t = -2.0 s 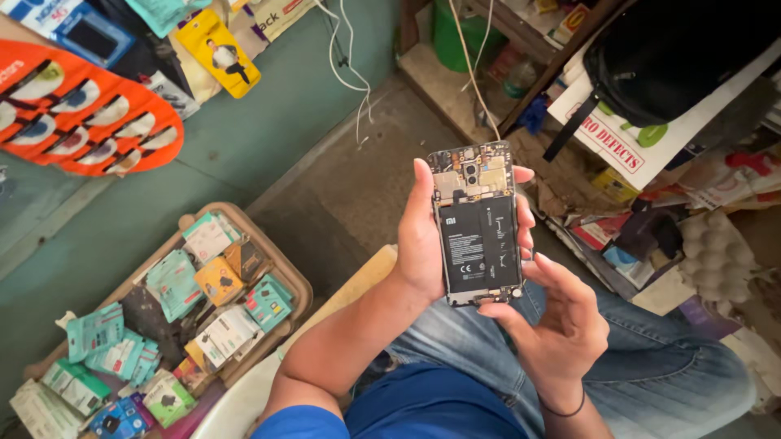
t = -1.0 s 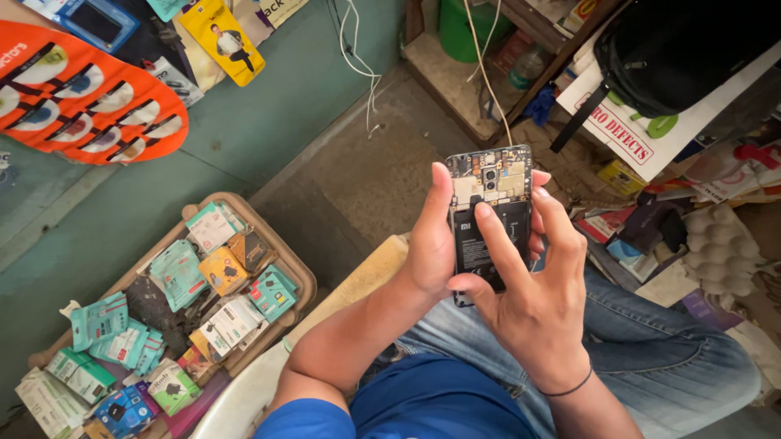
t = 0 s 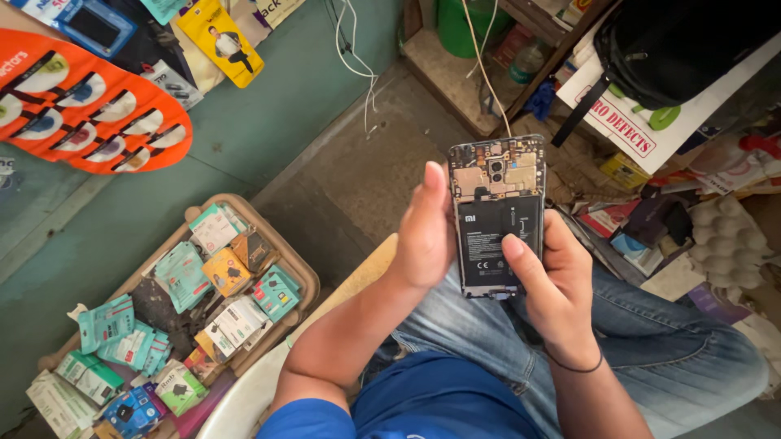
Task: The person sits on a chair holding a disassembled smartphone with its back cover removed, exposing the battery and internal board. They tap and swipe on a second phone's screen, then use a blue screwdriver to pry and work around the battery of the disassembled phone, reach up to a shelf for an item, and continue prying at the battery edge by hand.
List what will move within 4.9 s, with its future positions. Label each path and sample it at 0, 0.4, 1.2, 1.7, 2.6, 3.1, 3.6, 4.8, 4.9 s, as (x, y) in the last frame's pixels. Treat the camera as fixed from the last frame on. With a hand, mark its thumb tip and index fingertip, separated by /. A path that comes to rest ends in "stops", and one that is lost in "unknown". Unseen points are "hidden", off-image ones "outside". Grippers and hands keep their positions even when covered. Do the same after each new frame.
disassembled smartphone with exposed battery: (499, 217) (505, 218) (507, 221) (510, 222) (509, 222) (502, 222) (488, 223) stops
left hand: (431, 166)/(502, 163) (457, 192)/(469, 170) (451, 192)/(469, 172) (467, 202)/(474, 173) (485, 205)/(478, 176) (489, 201)/(475, 174) (501, 204)/(486, 179) (508, 200)/(477, 164) (508, 202)/(477, 165)
right hand: (510, 240)/(502, 221) (518, 243)/(511, 223) (523, 242)/(513, 221) (526, 245)/(518, 219) (516, 247)/(515, 232) (509, 246)/(506, 236) (495, 247)/(496, 239) (486, 241)/(494, 243) (486, 241)/(494, 242)

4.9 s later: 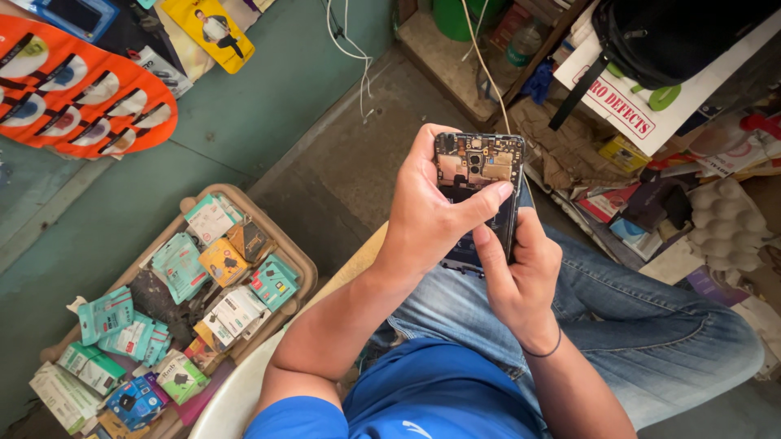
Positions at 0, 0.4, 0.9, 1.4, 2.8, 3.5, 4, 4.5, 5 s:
disassembled smartphone with exposed battery: (477, 207) (477, 209) (474, 208) (478, 213) (487, 242) (497, 246) stops
left hand: (503, 185)/(471, 148) (503, 186)/(472, 151) (502, 185)/(471, 151) (507, 197)/(476, 157) (529, 251)/(477, 195) (537, 253)/(480, 209) (533, 255)/(487, 194) (534, 255)/(492, 197) (531, 249)/(488, 189)
right hand: (481, 227)/(489, 227) (482, 228)/(489, 227) (479, 228)/(488, 231) (484, 237)/(494, 242) (549, 258)/(566, 240) (553, 251)/(567, 249) (560, 251)/(571, 252) (558, 257)/(571, 255) (548, 257)/(567, 239)

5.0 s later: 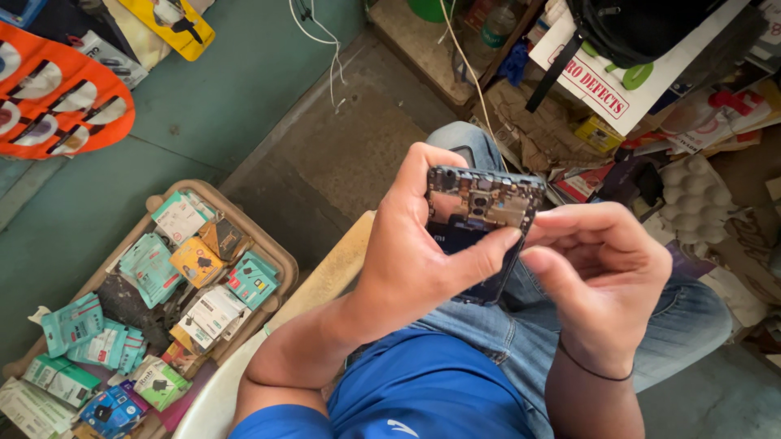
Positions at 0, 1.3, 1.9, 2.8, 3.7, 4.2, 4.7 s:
left hand: (513, 237)/(468, 178) (501, 239)/(474, 166) (504, 241)/(474, 167) (510, 239)/(478, 172) (503, 234)/(477, 161) (503, 234)/(476, 160) (494, 208)/(468, 141)
right hand: (530, 244)/(549, 224) (541, 235)/(544, 226) (539, 229)/(554, 217) (545, 221)/(554, 214) (541, 222)/(544, 222) (542, 223)/(543, 222) (529, 248)/(545, 208)

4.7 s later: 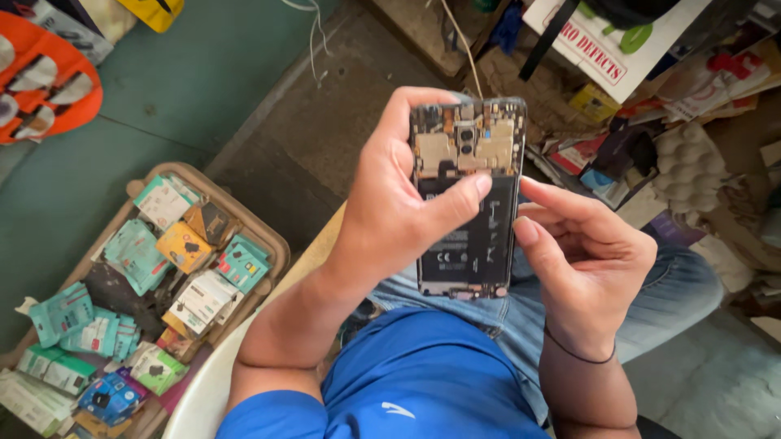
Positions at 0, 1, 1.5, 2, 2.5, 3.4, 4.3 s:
disassembled smartphone with exposed battery: (466, 201) (457, 175) (445, 175) (440, 187) (440, 200) (442, 200) (458, 182)
left hand: (486, 183)/(458, 113) (474, 150)/(439, 93) (460, 153)/(419, 95) (460, 175)/(404, 115) (463, 196)/(403, 131) (465, 184)/(411, 122) (472, 153)/(434, 98)
right hand: (522, 223)/(538, 181) (495, 281)/(516, 210) (495, 281)/(494, 250) (499, 274)/(500, 250) (506, 282)/(508, 257) (510, 281)/(500, 265) (497, 288)/(505, 262)

